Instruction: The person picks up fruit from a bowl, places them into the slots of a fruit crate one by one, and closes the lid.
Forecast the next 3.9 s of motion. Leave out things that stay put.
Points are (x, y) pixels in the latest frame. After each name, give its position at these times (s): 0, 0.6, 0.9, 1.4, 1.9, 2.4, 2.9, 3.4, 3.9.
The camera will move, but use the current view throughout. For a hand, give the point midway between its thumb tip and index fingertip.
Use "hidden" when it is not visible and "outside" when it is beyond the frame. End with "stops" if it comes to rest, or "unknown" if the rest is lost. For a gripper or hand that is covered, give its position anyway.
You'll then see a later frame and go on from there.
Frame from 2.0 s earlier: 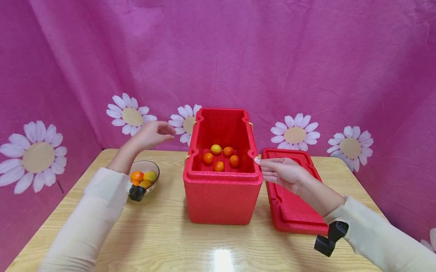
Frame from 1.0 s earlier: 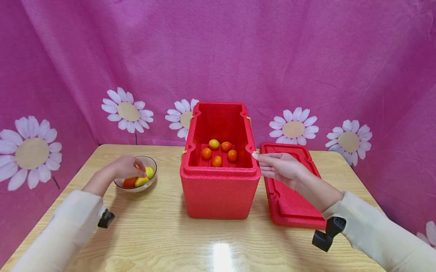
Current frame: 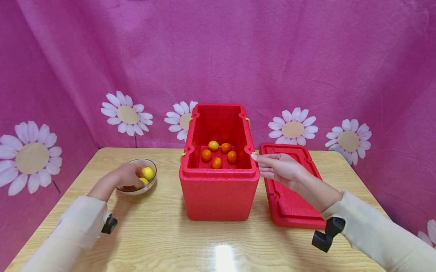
small yellow fruit: (142, 181) (138, 178) (142, 172) (153, 162) (159, 153) (165, 143) (175, 133) (190, 125) (205, 114)
left hand: (149, 182) (148, 175) (150, 169) (161, 160) (166, 150) (171, 142) (182, 132) (196, 123) (210, 113)

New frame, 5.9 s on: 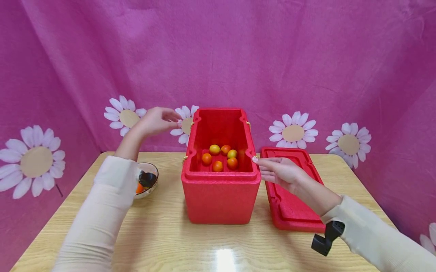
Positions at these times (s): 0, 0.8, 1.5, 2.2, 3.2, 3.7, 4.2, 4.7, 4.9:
small orange fruit: (139, 188) (139, 188) (139, 188) (136, 184) (153, 168) (162, 160) (173, 150) (177, 142) (182, 137)
left hand: (185, 123) (156, 161) (147, 181) (146, 182) (163, 165) (171, 157) (181, 148) (185, 141) (188, 135)

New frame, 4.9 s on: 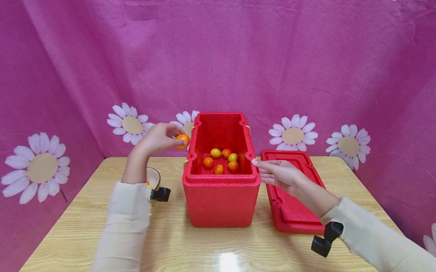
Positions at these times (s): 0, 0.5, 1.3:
small orange fruit: (183, 141) (197, 131) (226, 127)
left hand: (189, 139) (203, 129) (228, 126)

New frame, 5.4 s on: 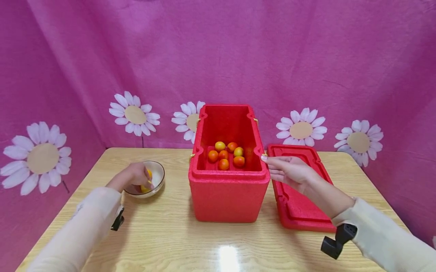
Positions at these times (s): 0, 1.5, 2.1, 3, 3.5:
small yellow fruit: (145, 186) (155, 175) (165, 166) (190, 135) (215, 116)
left hand: (157, 184) (165, 171) (173, 161) (196, 131) (219, 114)

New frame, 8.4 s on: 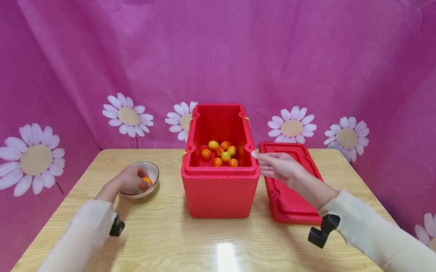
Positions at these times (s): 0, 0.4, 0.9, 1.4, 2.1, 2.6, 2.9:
small orange fruit: (146, 182) (145, 181) (143, 177) (144, 173) (164, 150) (180, 129) (200, 113)
left hand: (155, 181) (153, 181) (153, 177) (154, 171) (173, 148) (187, 127) (205, 113)

